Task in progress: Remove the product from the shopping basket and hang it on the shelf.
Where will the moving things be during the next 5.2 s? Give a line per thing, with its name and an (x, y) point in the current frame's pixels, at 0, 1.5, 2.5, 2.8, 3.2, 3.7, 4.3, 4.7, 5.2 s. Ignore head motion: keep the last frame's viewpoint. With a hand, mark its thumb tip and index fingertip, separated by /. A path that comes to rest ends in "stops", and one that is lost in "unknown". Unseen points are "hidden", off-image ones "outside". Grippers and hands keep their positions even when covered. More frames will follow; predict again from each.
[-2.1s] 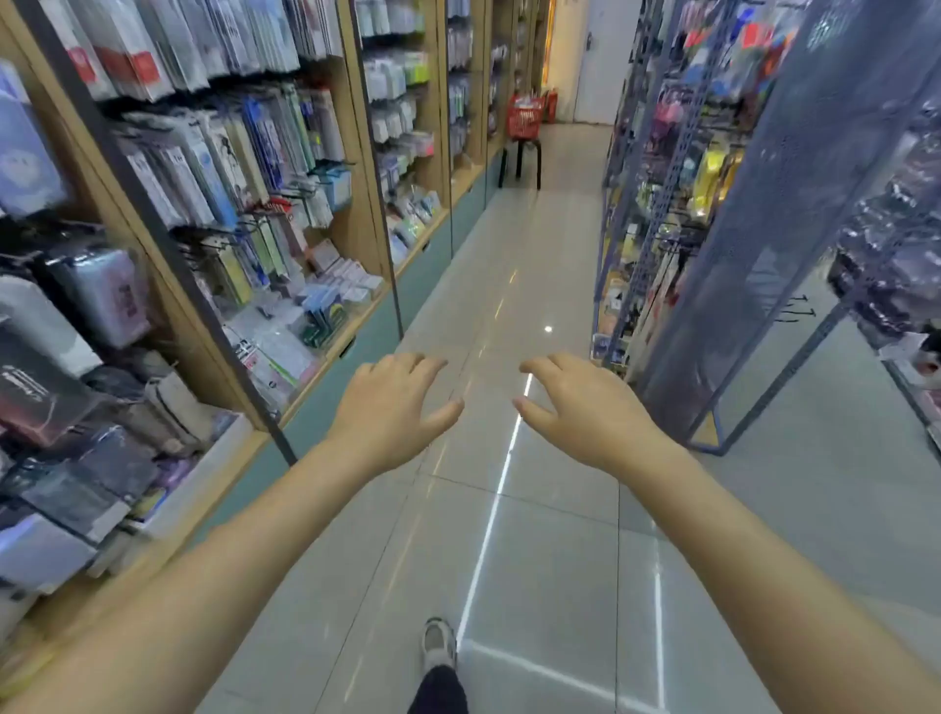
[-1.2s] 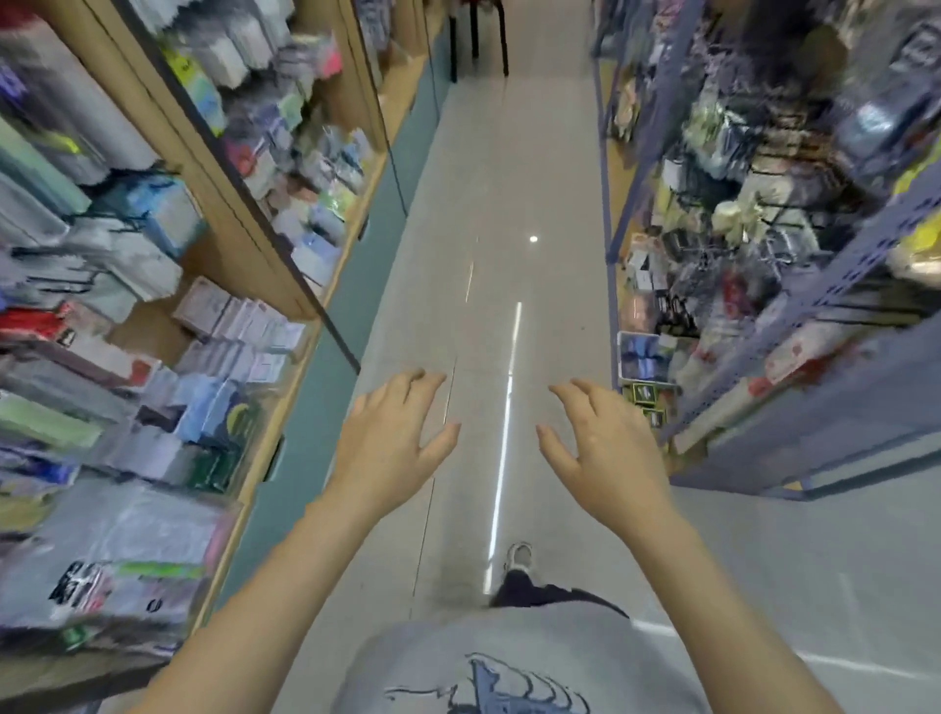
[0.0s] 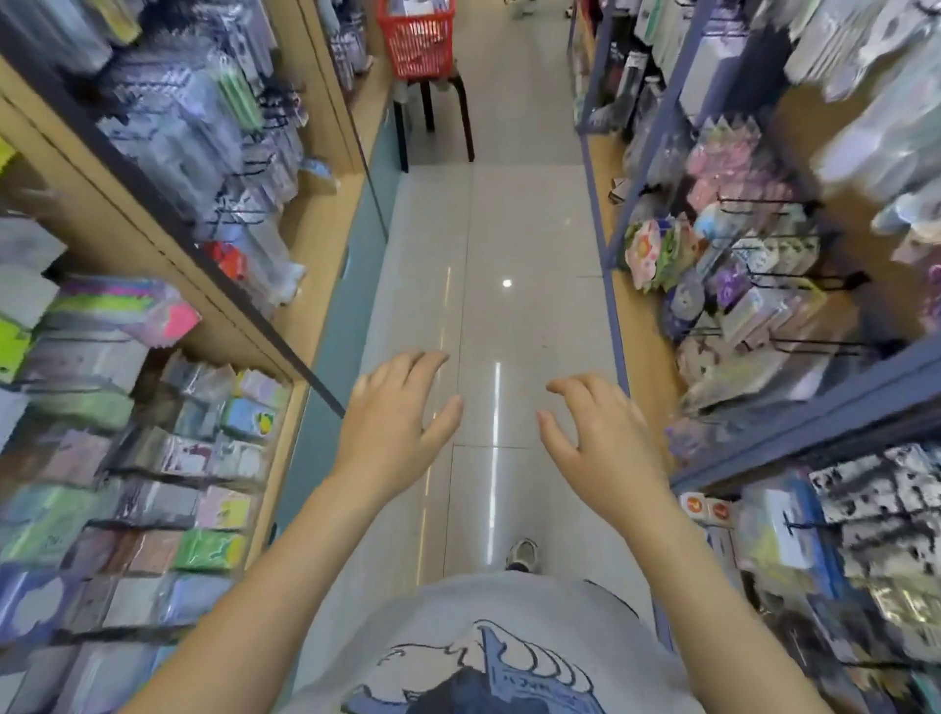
blue correction tape pack: hidden (413, 11) (413, 11) (413, 11) (413, 11) (412, 0) outside outside outside
pink correction tape pack: hidden (427, 9) (427, 9) (427, 8) (429, 4) outside outside outside outside
left hand: (454, 395)/(438, 360) outside outside/(393, 1) outside/(396, 12) outside/(396, 8) outside outside outside outside
right hand: (547, 413)/(554, 390) outside outside outside outside outside outside outside outside

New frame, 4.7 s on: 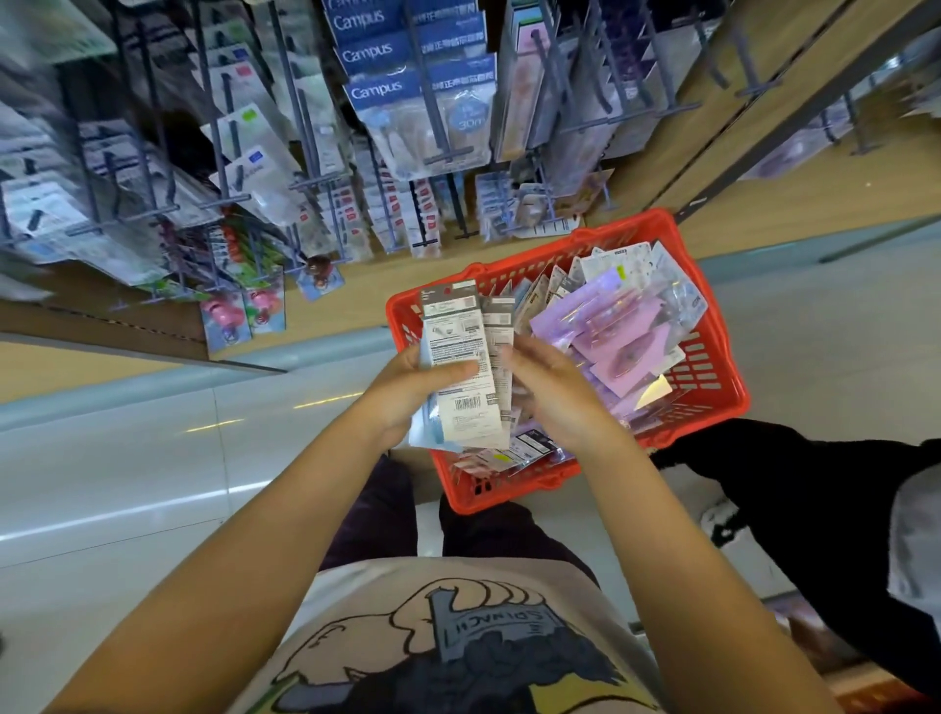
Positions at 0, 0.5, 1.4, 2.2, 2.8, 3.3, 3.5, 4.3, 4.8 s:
blue correction tape pack: (498, 368) (516, 366) (475, 357) (580, 309) (560, 306) (527, 311) (537, 327) (369, 342) hidden
blue correction tape pack: (428, 390) (391, 418) (419, 380) (563, 304) (540, 303) (504, 312) (513, 334) hidden hidden
pink correction tape pack: (460, 365) (416, 375) (436, 352) hidden hidden hidden hidden hidden hidden
pink correction tape pack: (632, 361) (632, 361) (632, 361) (645, 342) (626, 312) (646, 355) (674, 378) (528, 371) hidden
pink correction tape pack: (617, 330) (617, 330) (617, 330) (623, 331) (602, 319) (621, 323) (650, 331) (402, 368) hidden
purple correction tape pack: (578, 306) (578, 306) (578, 306) hidden hidden (554, 325) (578, 318) hidden hidden
left hand: (472, 378)/(480, 353) (423, 386)/(429, 365) (467, 364)/(470, 337) (604, 311)/(593, 297) (581, 302)/(578, 290) (546, 304)/(540, 294) (561, 328)/(558, 311) (426, 404)/(389, 309) unknown
right hand: (494, 347)/(491, 340) (515, 353)/(507, 340) (496, 368)/(500, 348) (631, 329)/(642, 347) (603, 287)/(620, 316) (623, 330)/(632, 331) (655, 344)/(649, 328) (473, 374)/(506, 320) unknown

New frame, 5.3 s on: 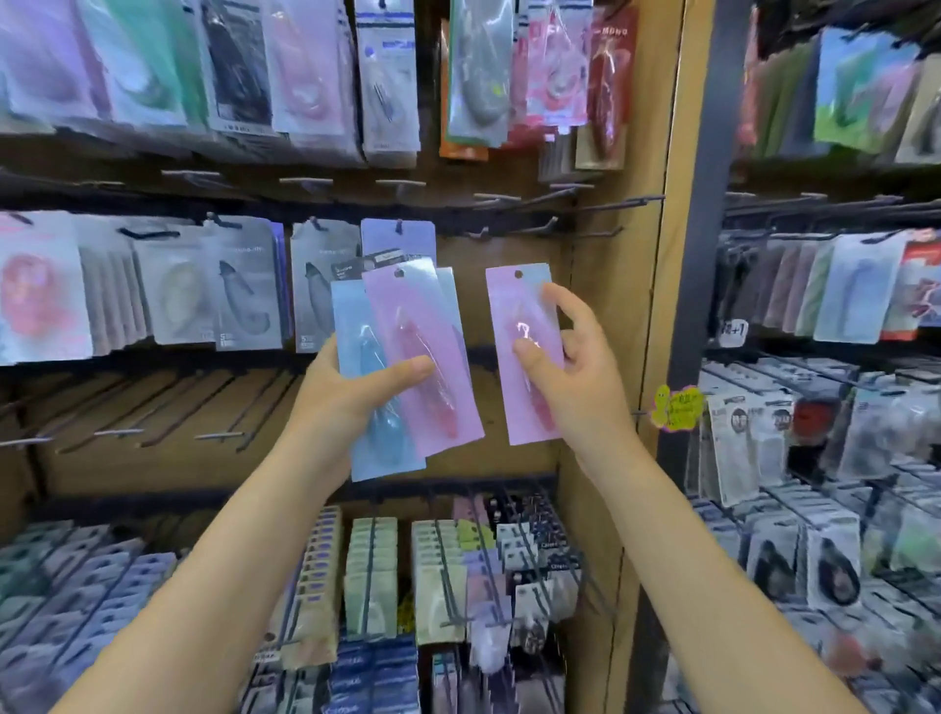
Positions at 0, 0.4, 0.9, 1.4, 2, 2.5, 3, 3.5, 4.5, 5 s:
blue correction tape pack: (373, 380) (339, 350) (345, 358) (390, 368) (371, 361) (374, 366) (447, 353) (446, 349) (435, 359) (404, 368)
pink correction tape pack: (368, 268) (329, 237) (336, 247) (405, 298) (412, 333) (419, 336) (494, 325) (487, 320) (505, 321) (455, 360)
pink correction tape pack: (526, 353) (496, 304) (473, 295) (486, 269) hidden hidden hidden hidden hidden hidden
pink correction tape pack: (423, 358) (406, 321) (388, 326) (463, 330) (492, 293) (514, 262) stops
purple correction tape pack: (453, 317) (423, 288) (423, 298) (432, 316) (443, 339) (456, 339) (556, 317) (573, 289) (554, 278) (554, 278)
left hand: (429, 360)/(403, 328) (404, 331)/(367, 303) (395, 340)/(381, 311) (442, 349)/(421, 324) (414, 339)/(399, 318) (423, 353)/(404, 323) (490, 333)/(477, 316) (477, 328)/(466, 319) (472, 331)/(464, 321) (464, 344)/(451, 319)
right hand: (514, 332)/(540, 282) (487, 282)/(501, 238) (486, 283)/(489, 264) (451, 349)/(479, 327) (492, 288)/(514, 285) (497, 303)/(496, 315) (541, 334)/(530, 327) (564, 283)/(555, 296) (512, 354)/(534, 351) (471, 349)/(460, 319)

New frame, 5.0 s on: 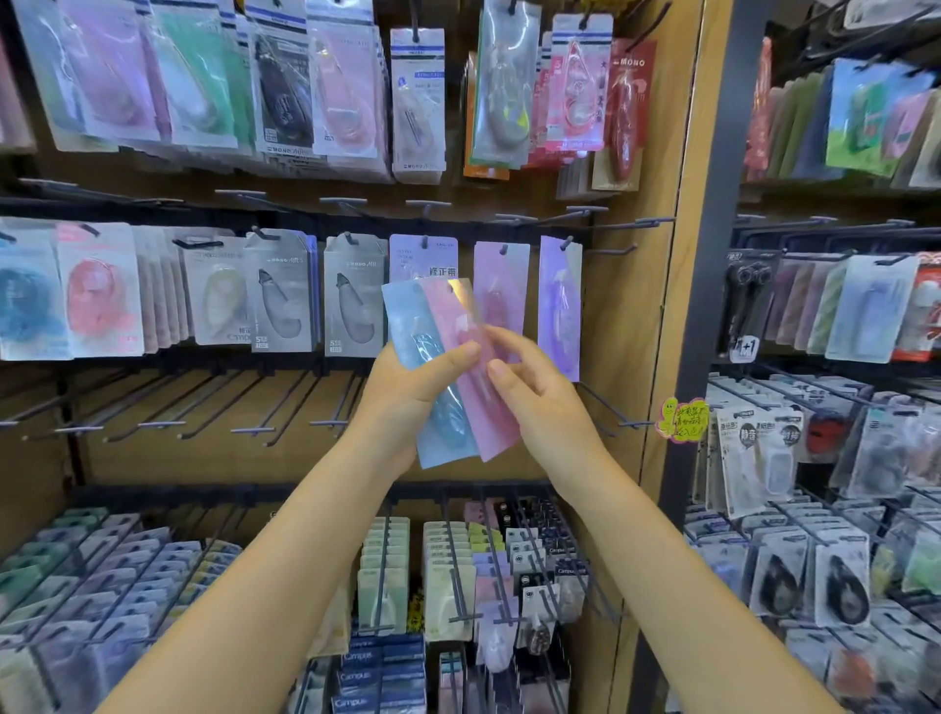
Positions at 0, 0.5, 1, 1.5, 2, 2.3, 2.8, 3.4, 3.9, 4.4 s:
blue correction tape pack: (426, 374) (440, 370) (426, 367) (424, 366) (442, 371) (462, 387) (546, 342) (564, 325) (578, 319) (636, 310)
blue correction tape pack: (475, 359) (469, 359) (459, 356) (459, 364) (508, 370) (533, 384) (598, 372) (635, 309) (632, 315) hidden
pink correction tape pack: (473, 368) (525, 333) (510, 318) (504, 302) stops
left hand: (483, 354)/(471, 331) (498, 353)/(476, 336) (469, 347)/(456, 325) (450, 345)/(441, 332) (477, 355)/(471, 336) (495, 349)/(483, 358) (570, 341)/(551, 327) (579, 346)/(570, 318) (593, 342)/(577, 317) (633, 346)/(629, 327)
right hand: (488, 359)/(479, 330) (528, 332)/(532, 328) (516, 304)/(519, 309) (516, 326)/(548, 299) (512, 368)/(478, 374) (538, 364)/(511, 374) (553, 389)/(576, 348) (635, 307)/(624, 307) (631, 322)/(638, 313) (640, 344)/(627, 358)

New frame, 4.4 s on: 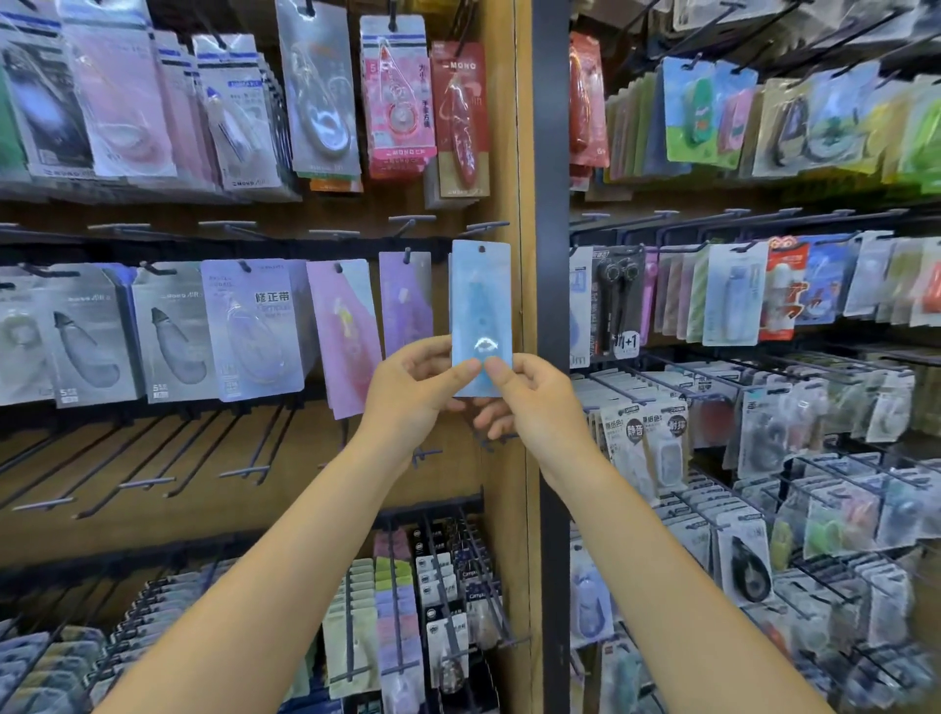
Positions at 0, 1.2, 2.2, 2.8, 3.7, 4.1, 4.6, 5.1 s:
left hand: (478, 358)/(473, 339) (459, 370)/(454, 343) outside outside outside outside outside outside
right hand: (487, 355)/(480, 370) (499, 378)/(497, 345) outside outside outside outside outside outside

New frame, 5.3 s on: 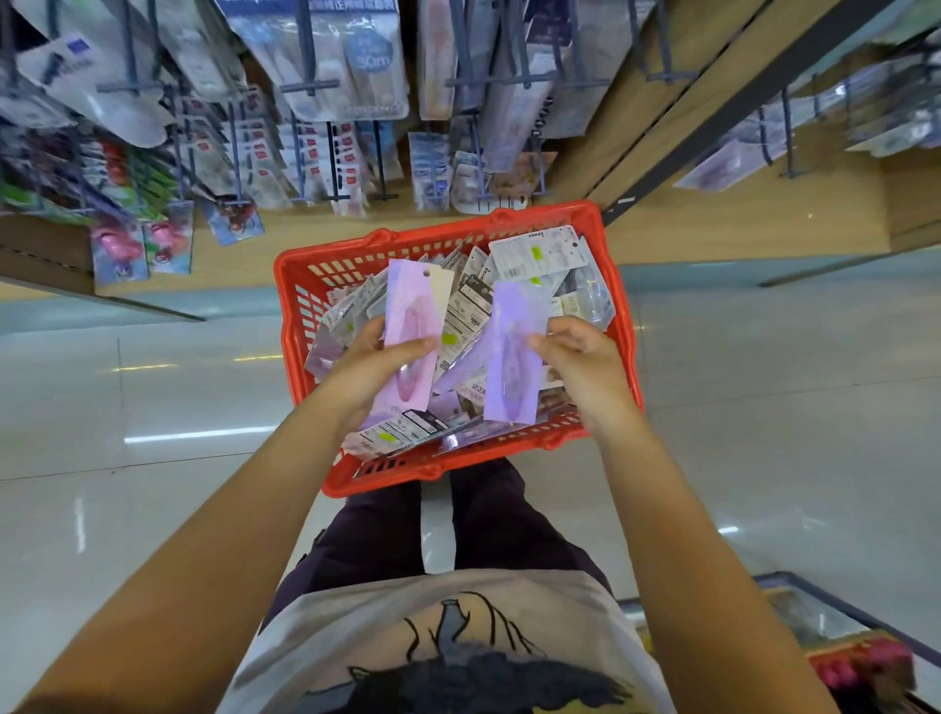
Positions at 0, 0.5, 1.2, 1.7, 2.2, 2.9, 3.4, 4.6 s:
pink correction tape pack: (415, 337) (381, 309) hidden hidden hidden hidden hidden hidden
purple correction tape pack: (516, 353) (408, 321) (422, 332) (423, 300) outside hidden hidden hidden
purple correction tape pack: (465, 321) (465, 321) (457, 311) (482, 290) hidden hidden hidden hidden
purple correction tape pack: (465, 362) (478, 349) (467, 354) (505, 289) outside hidden hidden hidden
left hand: (439, 342)/(419, 318) (436, 336)/(409, 314) (455, 335)/(425, 325) (457, 319)/(462, 298) outside unknown
right hand: (528, 340)/(536, 336) (486, 329)/(493, 335) (447, 334)/(445, 329) (466, 308)/(469, 282) outside unknown

